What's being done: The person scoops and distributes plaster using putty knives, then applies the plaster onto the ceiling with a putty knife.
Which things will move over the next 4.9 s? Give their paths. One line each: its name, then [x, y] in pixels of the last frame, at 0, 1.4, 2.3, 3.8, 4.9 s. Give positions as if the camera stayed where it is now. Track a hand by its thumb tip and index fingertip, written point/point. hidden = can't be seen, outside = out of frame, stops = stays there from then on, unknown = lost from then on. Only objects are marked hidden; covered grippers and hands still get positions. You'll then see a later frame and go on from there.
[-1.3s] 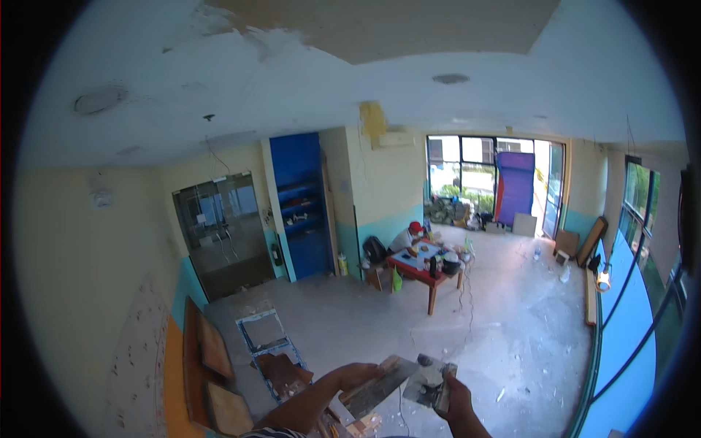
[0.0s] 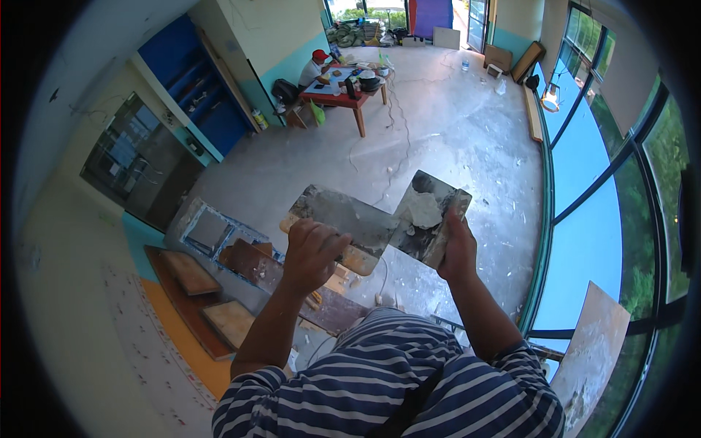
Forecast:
wide putty knife with wooden grip: [342, 227] [346, 195] hidden hidden [350, 220]
plaster-covered metal putty knife: [429, 218] [415, 213] [413, 219] [394, 240] [408, 258]
left hand: [331, 249]/[345, 238] [329, 220]/[338, 200] unknown
right hand: [453, 210]/[441, 202] [435, 211]/[431, 193] [436, 206]/[413, 199] [418, 220]/[391, 220] [431, 236]/[404, 236]

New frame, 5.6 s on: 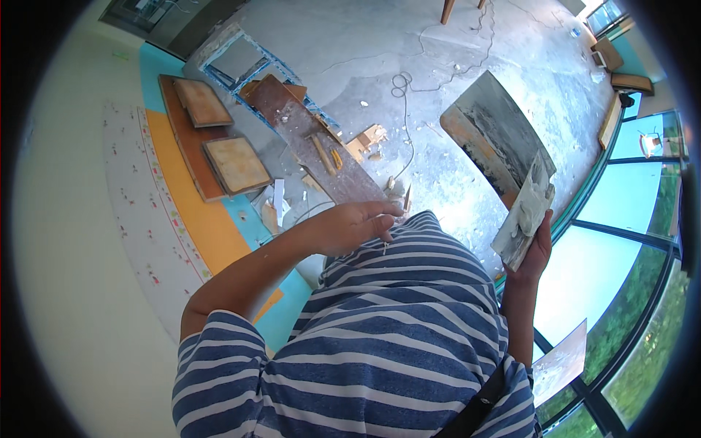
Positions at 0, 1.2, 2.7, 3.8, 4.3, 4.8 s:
wide putty knife with wooden grip: [496, 137] [493, 133] [508, 156] [519, 164] [517, 167] [519, 171]
plaster-covered metal putty knife: [525, 214] [516, 209] [535, 222] [542, 225] [541, 228] [544, 233]
left hand: [392, 220]/[394, 214] [446, 231]/[451, 237] [399, 206]/[427, 185] [420, 203]/[423, 178] [351, 165]/[348, 159] [389, 133]/[379, 132]
right hand: [550, 216]/[530, 193] [546, 207]/[521, 187] [555, 224]/[541, 204] [560, 227]/[547, 207] stops

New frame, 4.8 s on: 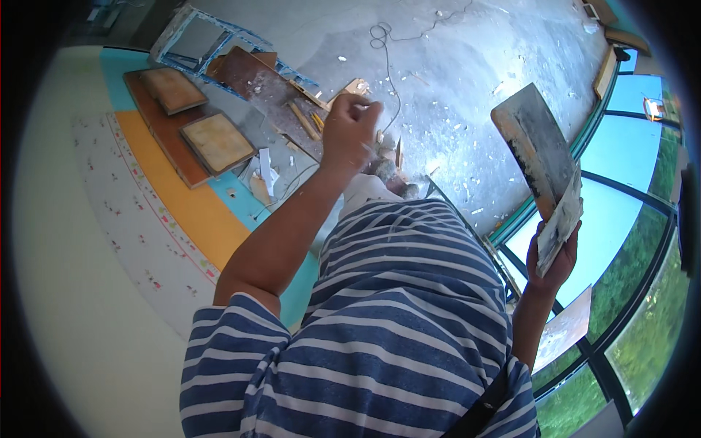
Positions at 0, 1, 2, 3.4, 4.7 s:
wide putty knife with wooden grip: [535, 148] [526, 80] [521, 156] [486, 129] [567, 53]
plaster-covered metal putty knife: [560, 222] [535, 161] [591, 169] [542, 163] [589, 232]
left hand: [377, 107]/[365, 105] [496, 86]/[478, 85] [481, 168]/[518, 165] [505, 95]/[483, 86] [561, 42]/[542, 23]
right hand: [578, 223]/[568, 197] [569, 173]/[544, 143] [617, 191]/[604, 164] [585, 157]/[559, 138] [603, 244]/[600, 222]

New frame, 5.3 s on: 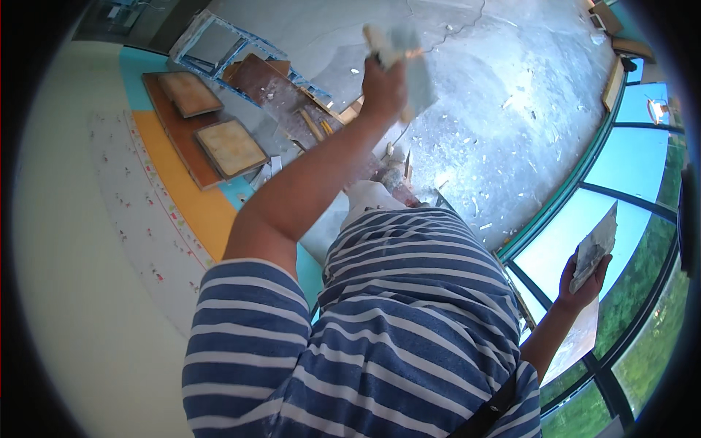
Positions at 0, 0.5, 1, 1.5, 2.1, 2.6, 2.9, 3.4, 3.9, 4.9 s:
wide putty knife with wooden grip: [403, 71] [474, 113] [336, 106] [468, 48] [335, 116] [433, 24] [407, 124] [309, 167] [359, 33] [278, 112]
plaster-covered metal putty knife: [595, 245] [597, 239] [594, 237] [594, 229] [595, 230] [595, 225] [594, 225] [593, 226] [594, 220] [587, 211]
left hand: [402, 61]/[388, 55] [472, 108]/[461, 100] [329, 106]/[313, 102] [457, 44]/[438, 39] [329, 110]/[316, 108] [421, 25]/[406, 26] [402, 123]/[387, 123] [307, 168]/[292, 174] [318, 22]/[309, 37] [266, 123]/[257, 120]
right hand: [607, 261]/[603, 242] [612, 253]/[606, 233] [609, 251]/[604, 229] [613, 240]/[606, 215] [612, 241]/[605, 219] [613, 233]/[605, 211] [613, 231]/[605, 208] [610, 234]/[603, 211] [611, 227]/[601, 207] [608, 219]/[598, 196]

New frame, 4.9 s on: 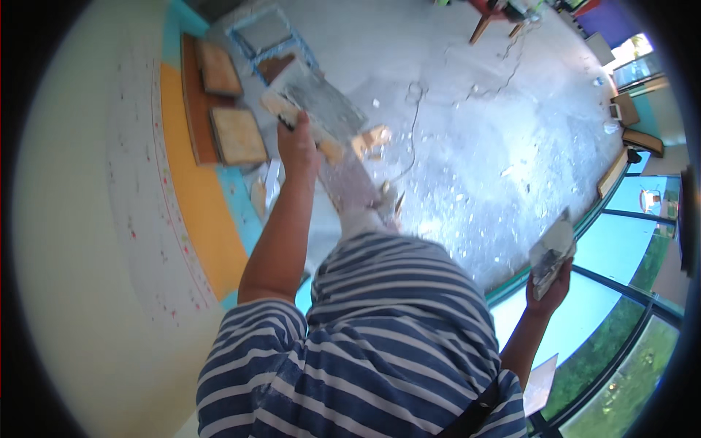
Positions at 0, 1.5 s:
wide putty knife with wooden grip: [314, 107] [465, 98]
plaster-covered metal putty knife: [552, 253] [569, 150]
left hand: [303, 111]/[294, 108] [431, 119]/[466, 115]
right hand: [570, 262]/[563, 241] [601, 164]/[584, 136]

